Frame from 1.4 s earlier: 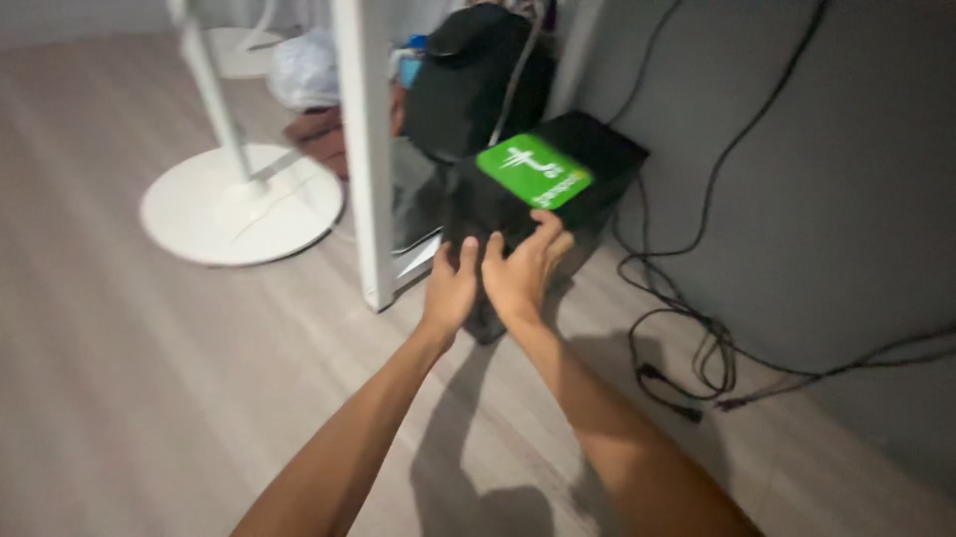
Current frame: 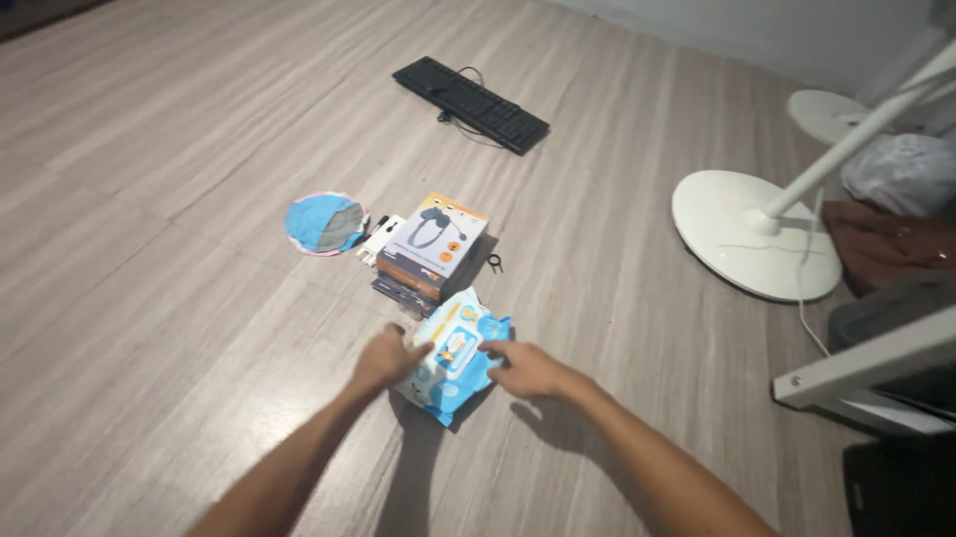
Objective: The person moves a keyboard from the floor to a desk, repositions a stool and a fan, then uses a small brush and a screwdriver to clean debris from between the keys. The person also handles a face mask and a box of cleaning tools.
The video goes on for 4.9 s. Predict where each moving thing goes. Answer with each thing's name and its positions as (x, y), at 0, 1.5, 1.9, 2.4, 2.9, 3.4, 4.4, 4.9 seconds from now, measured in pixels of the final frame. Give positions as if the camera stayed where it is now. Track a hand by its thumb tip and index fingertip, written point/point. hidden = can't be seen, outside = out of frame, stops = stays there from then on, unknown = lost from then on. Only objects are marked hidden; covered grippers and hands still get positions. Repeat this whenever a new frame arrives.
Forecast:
black wired keyboard: (471, 104) (471, 104) (471, 104) (471, 104) (507, 109) (528, 98) outside hidden
blue wet wipes pack: (454, 355) (420, 326) stops
left hand: (430, 346)/(396, 334) (431, 215)/(417, 239) (488, 187)/(477, 196) (515, 156)/(508, 169) (485, 169)/(482, 183) (495, 154)/(492, 168) outside unknown
right hand: (490, 373)/(481, 347) (551, 273)/(558, 247) (568, 166)/(568, 165) (562, 159)/(556, 173) (572, 140)/(560, 155) (598, 118)/(590, 130) outside unknown

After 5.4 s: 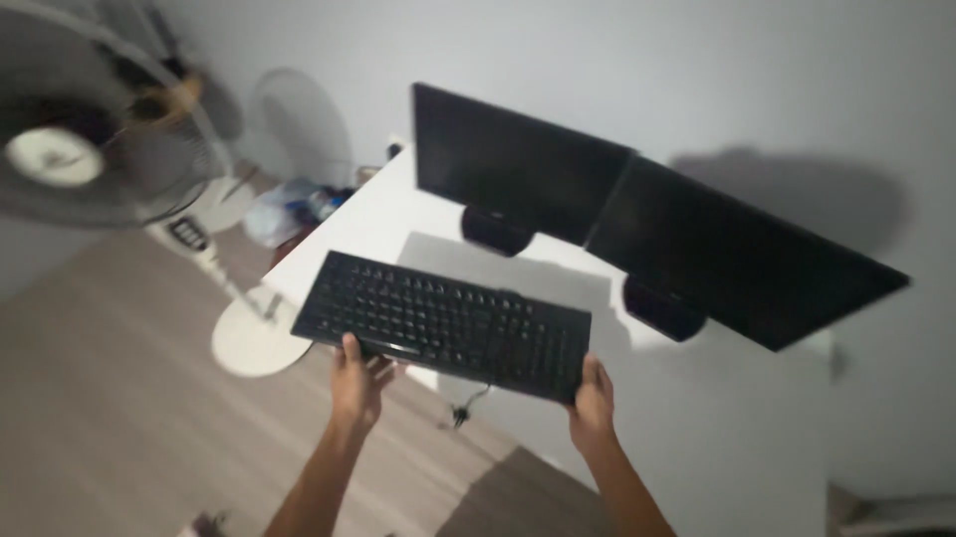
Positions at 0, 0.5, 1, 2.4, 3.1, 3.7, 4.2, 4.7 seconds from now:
black wired keyboard: (444, 325) (496, 326) (511, 333) (503, 343) stops
left hand: (349, 337)/(364, 334) (428, 306)/(437, 308) (448, 317)/(455, 320) (543, 360)/(533, 392) (581, 266)/(599, 288) (634, 309)/(634, 323) (589, 344)/(588, 355) (503, 332)/(510, 335)
right hand: (593, 359)/(572, 355) (604, 397)/(589, 395) (589, 407)/(615, 406) (597, 339)/(580, 341) (640, 342)/(648, 332) (699, 333)/(705, 327) (676, 359)/(683, 347) (546, 326)/(543, 314)

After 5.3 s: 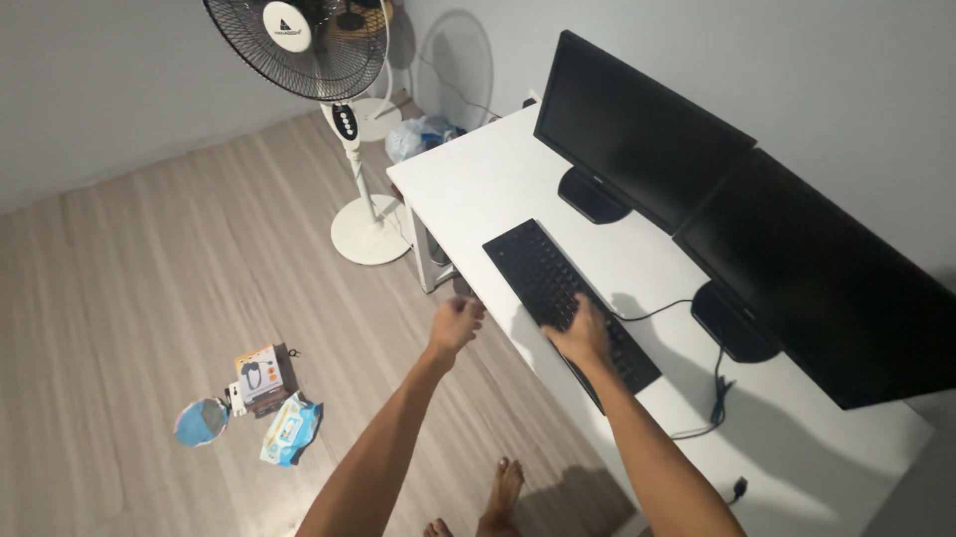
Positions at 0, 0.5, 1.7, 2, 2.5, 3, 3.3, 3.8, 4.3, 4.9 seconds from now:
black wired keyboard: (569, 312) (562, 320) (554, 287) (556, 277) (549, 287) stops
round wooden stool: hidden hidden hidden hidden hidden outside outside outside outside (413, 454)
left hand: (474, 302)/(482, 308) (490, 308)/(495, 313) (495, 306)/(498, 310) (479, 278)/(485, 282) (333, 282)/(352, 269) outside outside outside outside (374, 483)/(348, 499)
right hand: (544, 331)/(581, 293) (551, 362)/(592, 298) (561, 335)/(555, 260) (505, 267)/(517, 233) (430, 245)/(431, 228) (211, 519)/(204, 491) outside outside outside (470, 404)/(462, 404)

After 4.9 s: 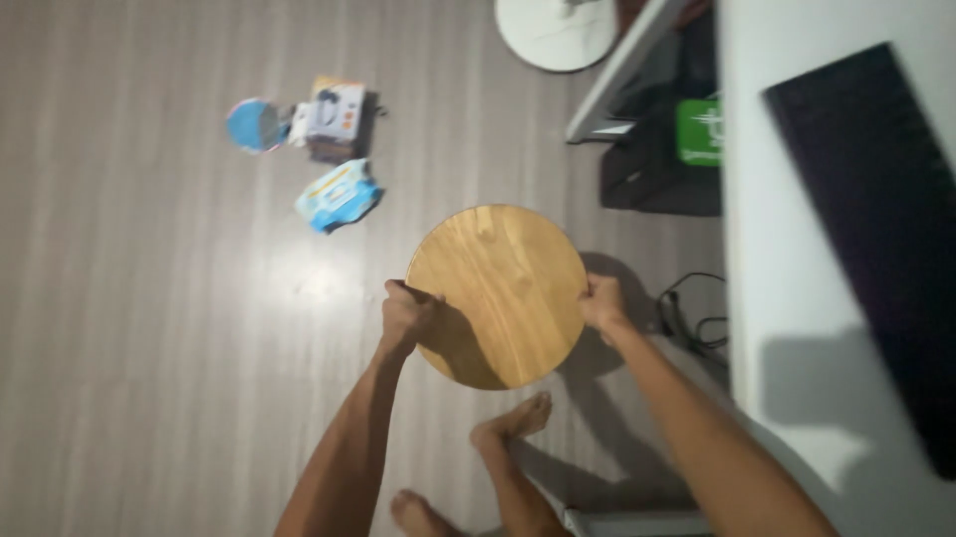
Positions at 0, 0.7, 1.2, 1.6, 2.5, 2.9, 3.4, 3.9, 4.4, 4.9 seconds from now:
round wooden stool: (497, 297) (485, 310) (485, 321) (485, 321) (485, 321) (485, 321) (485, 321) hidden hidden hidden
white pedestal fan: (557, 22) (557, 22) (557, 22) (557, 22) (557, 22) (557, 22) (557, 22) (557, 22) outside outside
left hand: (441, 295)/(403, 288) (424, 294)/(401, 289) (427, 300)/(430, 281) (495, 175)/(478, 172) unknown
right hand: (582, 289)/(570, 282) (567, 316)/(563, 307) (561, 290)/(569, 276) (602, 210)/(606, 186) outside outside outside outside outside outside

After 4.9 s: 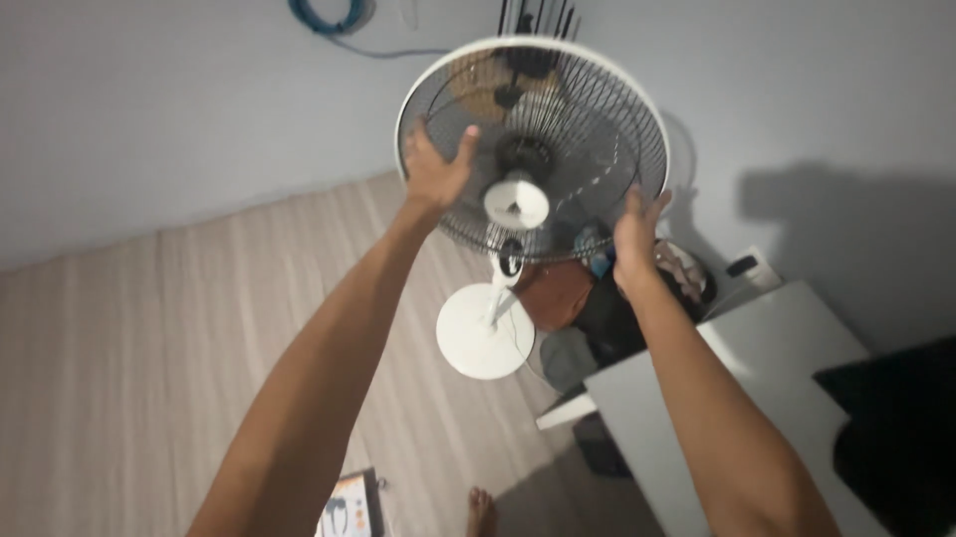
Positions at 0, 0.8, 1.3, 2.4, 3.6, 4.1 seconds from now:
white pedestal fan: (517, 201) (487, 186) stops
white cleaning brush tool: outside outside outside (336, 526) (325, 490) (329, 487)
small slim black brush: hidden hidden (259, 532) (319, 524) (333, 501) (338, 497)
black ring keycap puller: (382, 483) (382, 483) (382, 483) hidden (405, 486) (401, 468)
left hand: (478, 132)/(412, 110) (274, 389)/(258, 392) (239, 520)/(245, 532) (314, 531)/(309, 530) (339, 496)/(320, 501) (349, 487)/(325, 500)
right hand: (635, 190)/(667, 193) (402, 350)/(420, 332) (337, 468)/(344, 450) outside/(347, 530) (383, 489)/(390, 484) (381, 469)/(383, 473)

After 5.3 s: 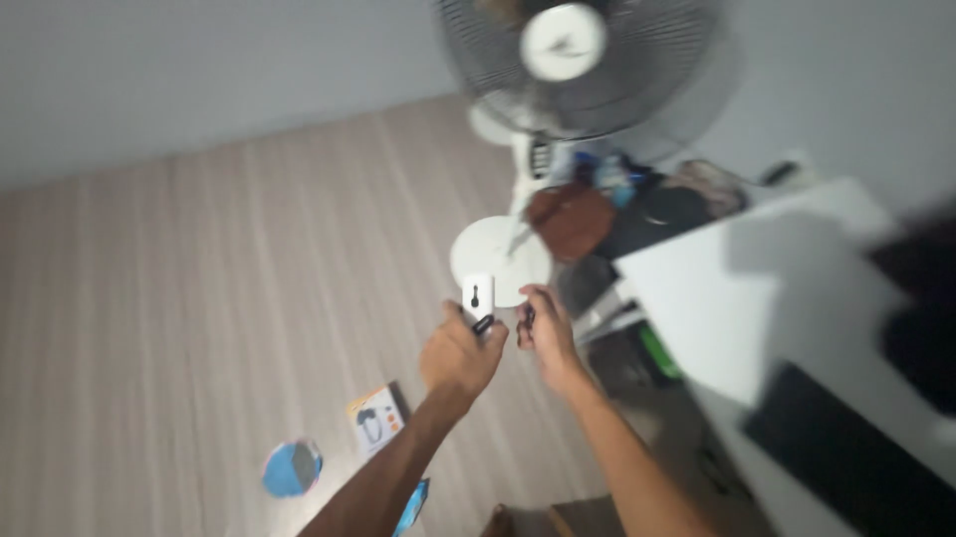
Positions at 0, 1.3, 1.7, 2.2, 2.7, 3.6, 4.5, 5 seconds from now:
black wired keyboard: (859, 465) (859, 465) (859, 465) (859, 465) (859, 465) (859, 465) outside outside
white cleaning brush tool: (478, 300) (802, 348) (820, 361) (806, 380) (806, 380) (794, 381) (834, 421) (834, 421)
small slim black brush: (482, 324) (782, 350) (798, 367) (785, 352) (836, 422) (807, 419) stops
black ring keycap puller: (527, 316) (810, 376) (820, 381) (817, 395) (804, 392) (782, 388) stops
left hand: (498, 328)/(457, 319) (794, 378)/(763, 346) (816, 384)/(783, 357) (781, 359)/(767, 345) (825, 417)/(827, 412) (760, 378)/(756, 349) (779, 414)/(782, 407) (762, 430)/(760, 415)
right hand: (530, 294)/(522, 293) (800, 377)/(810, 369) (812, 384)/(812, 373) (831, 394)/(816, 381) (832, 433)/(846, 420) (825, 433)/(825, 414) (805, 443)/(804, 422) (806, 450)/(805, 430)

